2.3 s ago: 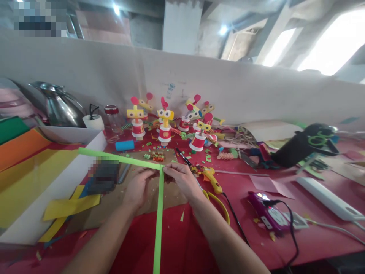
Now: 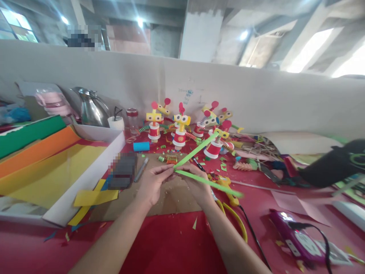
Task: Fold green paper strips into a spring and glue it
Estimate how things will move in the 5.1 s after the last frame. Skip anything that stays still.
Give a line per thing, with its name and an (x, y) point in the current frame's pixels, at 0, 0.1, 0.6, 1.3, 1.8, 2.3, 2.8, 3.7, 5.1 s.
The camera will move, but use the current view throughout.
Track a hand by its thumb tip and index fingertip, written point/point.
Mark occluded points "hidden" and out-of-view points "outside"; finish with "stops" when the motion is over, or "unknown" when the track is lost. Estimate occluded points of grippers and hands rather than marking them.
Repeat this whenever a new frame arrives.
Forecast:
left hand: (176, 169)/(175, 165) (177, 171)/(177, 166) (179, 175)/(180, 169) (178, 170)/(176, 168) (177, 169)/(176, 169) (175, 169)/(173, 171) (178, 172)/(177, 173) stops

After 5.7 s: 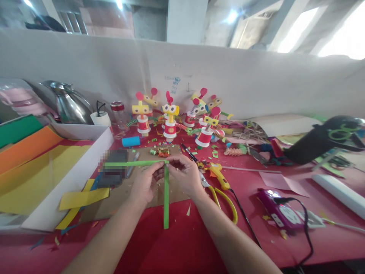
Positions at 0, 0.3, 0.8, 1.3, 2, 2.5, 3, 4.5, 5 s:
joined green paper strips: (166, 163) (166, 162) (164, 163) (165, 164) (167, 174) (175, 159) (167, 161) (163, 160) (162, 160)
left hand: (164, 163)/(163, 162) (165, 162)/(163, 162) (165, 161)/(160, 164) (165, 162)/(167, 165) (170, 170)/(169, 170) (168, 168)/(169, 161) (164, 163)/(166, 162) (165, 165)/(164, 159) (161, 159)/(161, 159)
right hand: (168, 165)/(165, 160) (167, 164)/(166, 161) (165, 165)/(164, 161) (166, 164)/(165, 162) (167, 174)/(166, 173) (175, 160)/(179, 159) (168, 163)/(170, 163) (169, 167)/(160, 159) (169, 163)/(164, 159)

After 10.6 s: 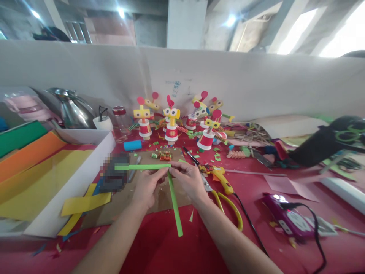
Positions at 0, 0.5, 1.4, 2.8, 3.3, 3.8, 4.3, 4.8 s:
joined green paper strips: (169, 167) (169, 168) (170, 172) (177, 165) (179, 163) (183, 159) (169, 165) (163, 169)
left hand: (169, 168)/(168, 166) (168, 167)/(168, 164) (168, 171)/(170, 175) (162, 166)/(164, 167) unknown
right hand: (169, 168)/(167, 163) (169, 167)/(166, 164) (171, 169)/(176, 179) (177, 165)/(177, 168) (179, 161)/(180, 162) (183, 158)/(183, 159) (169, 166)/(170, 166) (165, 171)/(165, 171)

